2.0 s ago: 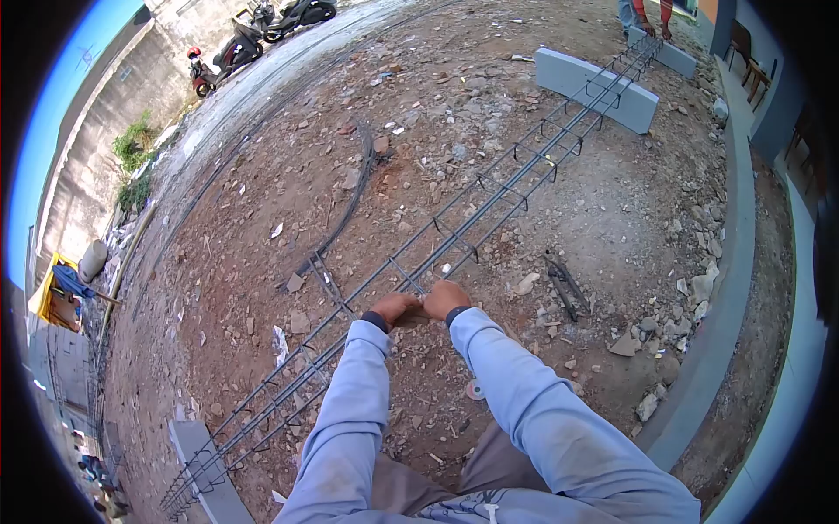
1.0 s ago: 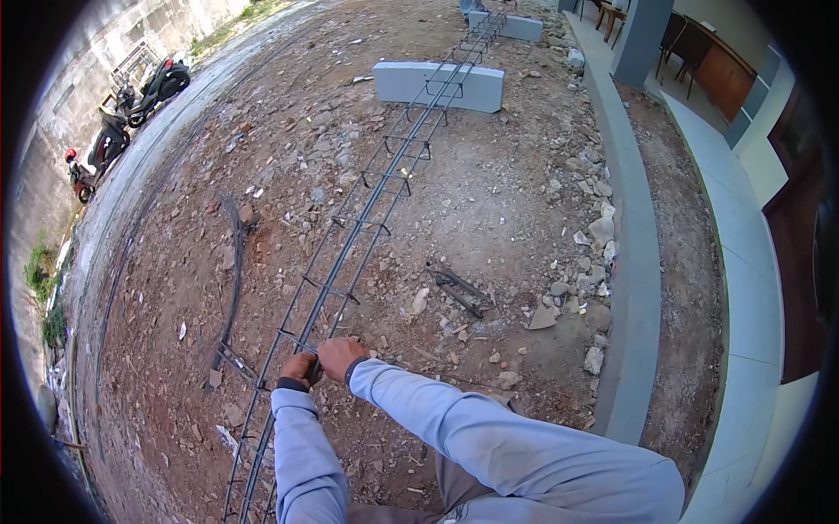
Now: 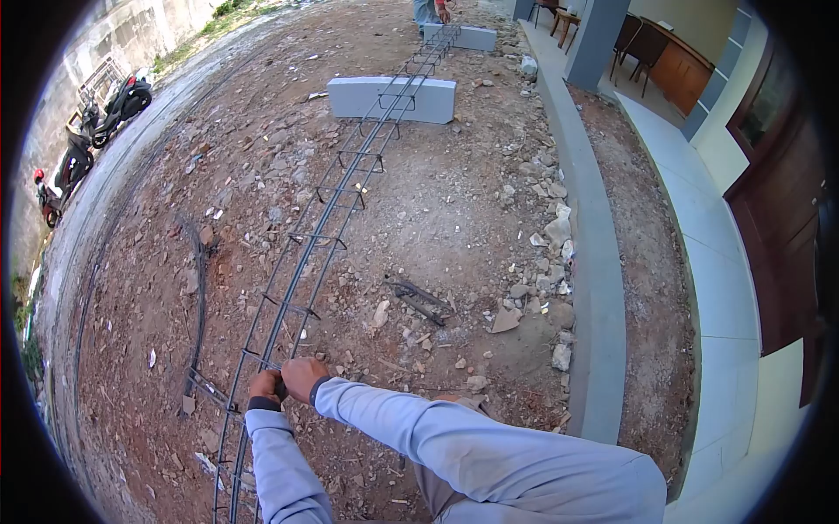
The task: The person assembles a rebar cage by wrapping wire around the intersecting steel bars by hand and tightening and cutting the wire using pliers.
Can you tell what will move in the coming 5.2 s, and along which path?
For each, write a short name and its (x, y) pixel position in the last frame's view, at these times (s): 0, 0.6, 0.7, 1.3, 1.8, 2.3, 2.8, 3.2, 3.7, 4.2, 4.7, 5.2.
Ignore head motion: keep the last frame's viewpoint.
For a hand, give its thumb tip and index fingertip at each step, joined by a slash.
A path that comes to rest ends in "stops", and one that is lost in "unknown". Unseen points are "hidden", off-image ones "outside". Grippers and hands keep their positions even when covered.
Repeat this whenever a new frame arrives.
dark metal pliers: (416, 299) (416, 299) (416, 299) (416, 299) (416, 299) (416, 299) (416, 299) (411, 291) (387, 283) (337, 361) (324, 361) (327, 383)
thin tie wire: (281, 377) (280, 372) (280, 372) (298, 372) (287, 376) (300, 374) (296, 383) (295, 375) (302, 375) (304, 373) (303, 376) (302, 379)
left hand: (280, 371)/(280, 371) (276, 369)/(279, 370) (275, 370)/(275, 372) (294, 394)/(287, 372) (291, 395)/(288, 377) (297, 394)/(289, 375) (292, 392)/(297, 387) (283, 380)/(297, 377) (293, 379)/(303, 375) (303, 381)/(308, 376) stops
right hand: (292, 379)/(295, 378) (288, 375)/(295, 374) (287, 375)/(295, 375) (318, 381)/(322, 376) (294, 378)/(297, 373) (318, 381)/(330, 389) (422, 308)/(425, 296) (419, 299)/(424, 292) (385, 297)/(388, 304) (365, 371)/(355, 359) (350, 367)/(338, 350) (337, 398)/(350, 384)

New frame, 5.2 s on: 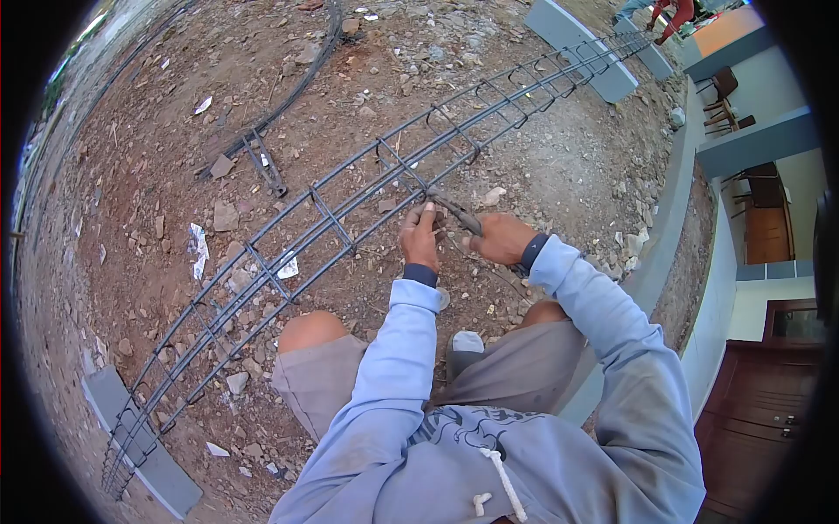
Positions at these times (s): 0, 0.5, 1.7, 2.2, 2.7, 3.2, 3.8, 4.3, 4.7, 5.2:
dark metal pliers: (467, 220) (471, 212) (478, 212) (472, 216) (472, 218) (477, 216) (476, 227) (523, 230) (545, 223) (528, 199)
thin tie wire: (431, 202) (436, 196) (437, 192) (437, 193) (436, 195) (437, 193) (437, 194) (504, 209) (491, 202) (499, 182)
left hand: (429, 207)/(432, 207) (453, 185)/(460, 185) (449, 181)/(469, 182) (448, 190)/(468, 198) (455, 191)/(473, 190) (455, 178)/(472, 193) (452, 190)/(467, 191) (516, 206)/(519, 214) (483, 193)/(487, 195) (490, 174)/(491, 176)
right hand: (472, 241)/(485, 235) (487, 256)/(503, 204) (511, 236)/(523, 197) (499, 241)/(508, 229) (496, 252)/(507, 214) (515, 235)/(521, 221) (499, 254)/(509, 245) (536, 252)/(534, 234) (556, 219)/(552, 215) (516, 191)/(504, 191)

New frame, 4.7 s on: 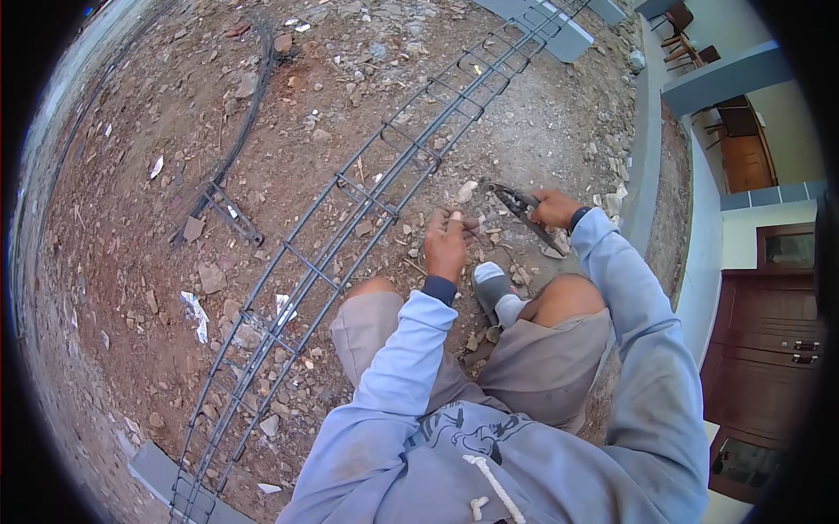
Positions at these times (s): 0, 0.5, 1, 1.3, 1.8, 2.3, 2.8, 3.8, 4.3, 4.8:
dark metal pliers: (522, 210) (501, 185) stops
thin tie wire: (465, 220) (470, 189) (448, 160) (435, 163) (438, 162) (441, 162) (438, 164) (426, 171) stops
left hand: (455, 213)/(460, 213) (458, 184)/(460, 183) (446, 162)/(439, 159) (434, 157)/(422, 152) (436, 159)/(429, 149) (442, 148)/(442, 158) (452, 172)/(423, 149) (426, 176)/(415, 173) (430, 159)/(430, 159) (419, 158)/(422, 158)
right hand: (532, 219)/(527, 213) (488, 196)/(476, 196) (463, 180)/(450, 177) (442, 164)/(430, 164) (447, 165)/(436, 166) (445, 171)/(448, 171) (444, 168)/(445, 170) (435, 165)/(440, 179) (441, 169)/(442, 169) (437, 166)/(441, 169)

